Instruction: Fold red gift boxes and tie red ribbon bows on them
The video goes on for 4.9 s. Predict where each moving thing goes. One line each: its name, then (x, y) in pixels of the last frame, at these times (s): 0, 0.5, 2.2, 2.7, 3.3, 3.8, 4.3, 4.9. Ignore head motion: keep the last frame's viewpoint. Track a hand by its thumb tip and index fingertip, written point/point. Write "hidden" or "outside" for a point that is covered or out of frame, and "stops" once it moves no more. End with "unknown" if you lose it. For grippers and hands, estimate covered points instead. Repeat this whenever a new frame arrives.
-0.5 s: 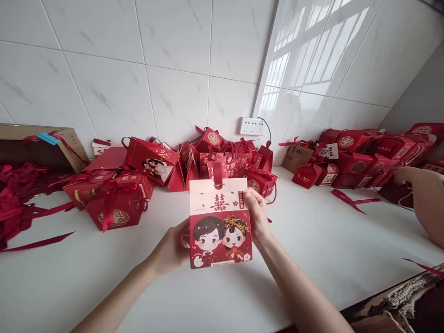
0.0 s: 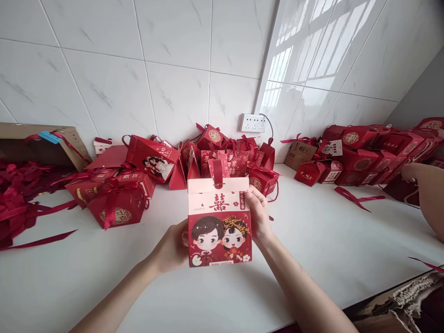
red and cream gift box with cartoon couple: (219, 224) (219, 224) (220, 230) (220, 230) (222, 228) (193, 247) (194, 256) (196, 258)
left hand: (205, 247)/(211, 227) (204, 247)/(211, 230) (202, 252)/(207, 229) (203, 251)/(208, 229) (179, 216)/(189, 209) (191, 224)/(187, 210) (191, 223)/(195, 223) (189, 227)/(202, 216)
right hand: (246, 192)/(246, 204) (246, 192)/(245, 204) (232, 195)/(231, 202) (232, 193)/(232, 203) (230, 203)/(233, 211) (203, 218)/(213, 230) (200, 225)/(213, 234) (203, 226)/(212, 227)

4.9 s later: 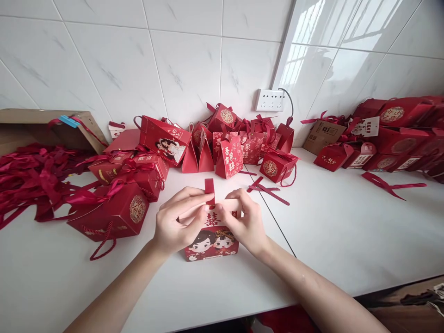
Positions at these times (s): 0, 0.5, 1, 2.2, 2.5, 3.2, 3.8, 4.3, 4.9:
red and cream gift box with cartoon couple: (212, 235) (212, 236) (211, 235) (214, 234) (214, 234) (216, 236) (248, 196) (249, 198) (227, 193)
left hand: (204, 206)/(217, 195) (205, 206)/(218, 197) (204, 205)/(217, 197) (211, 197)/(206, 208) (211, 199)/(203, 211) (212, 199)/(212, 205) (231, 222)/(220, 190) (232, 229)/(224, 203) (216, 214)/(198, 183)
right hand: (218, 205)/(227, 207) (219, 204)/(229, 208) (219, 204)/(230, 209) (224, 196)/(230, 202) (221, 196)/(236, 204) (228, 194)/(238, 204) (289, 165)/(286, 179) (289, 164)/(286, 181) (267, 173)/(254, 170)

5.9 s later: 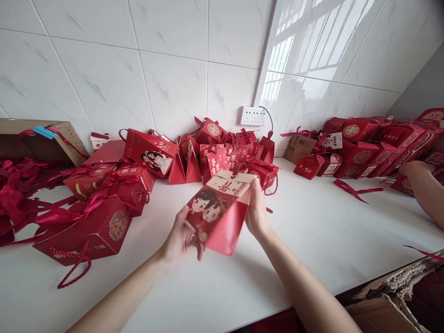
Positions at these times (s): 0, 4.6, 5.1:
left hand: (193, 206)/(212, 216) (200, 212)/(197, 218) (197, 217)/(196, 211)

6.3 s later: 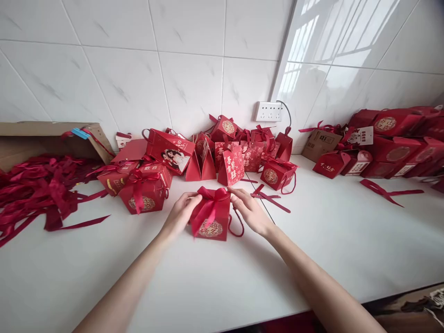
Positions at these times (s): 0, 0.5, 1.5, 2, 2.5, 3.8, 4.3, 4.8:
red gift box with gold emblem, ribbon bow and cord handle: (212, 216) (218, 221) (218, 218) (217, 220) (213, 225) (215, 232) (208, 228) (208, 234)
left hand: (198, 193)/(199, 196) (215, 198)/(206, 200) (203, 200)/(193, 211) (202, 203)/(212, 204) (217, 211)/(216, 215) (218, 210)/(215, 216) unknown
right hand: (232, 193)/(225, 191) (227, 191)/(238, 204) (232, 192)/(237, 203) (214, 236)/(210, 226) (214, 272)/(209, 261) (247, 242)/(250, 250) (245, 243)/(244, 243) (251, 252)/(249, 248)

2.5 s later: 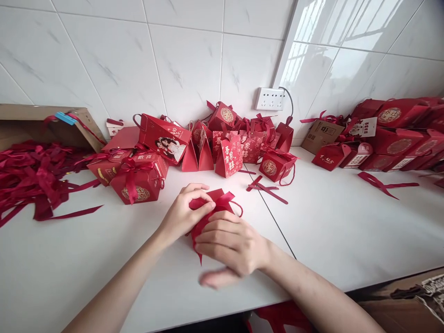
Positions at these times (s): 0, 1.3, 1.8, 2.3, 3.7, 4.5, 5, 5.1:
red gift box with gold emblem, ribbon bow and cord handle: (210, 216) (210, 224) (213, 218) (210, 226) (215, 216) (216, 196) stops
right hand: (209, 265)/(204, 253) (244, 233)/(246, 241) (242, 235)/(241, 235) (248, 243)/(246, 240) (232, 191)/(241, 203) (224, 215)/(228, 169) (218, 215)/(231, 167) (217, 216)/(229, 168)

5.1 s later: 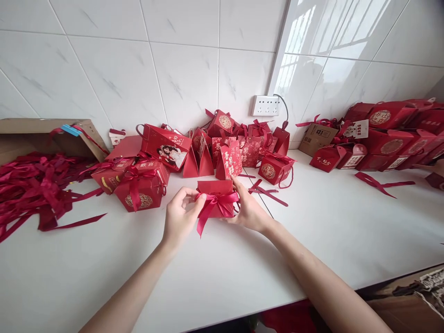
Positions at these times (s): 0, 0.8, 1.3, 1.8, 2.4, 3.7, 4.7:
red gift box with gold emblem, ribbon bow and cord handle: (216, 200) (220, 205) stops
left hand: (206, 196)/(200, 201) (222, 226)/(219, 236) (225, 235)/(222, 243) stops
right hand: (219, 221)/(230, 174) (219, 233)/(240, 176) (219, 234)/(245, 178) (219, 239)/(246, 178) (220, 239)/(246, 178) (219, 234)/(245, 177) (218, 238)/(245, 177)

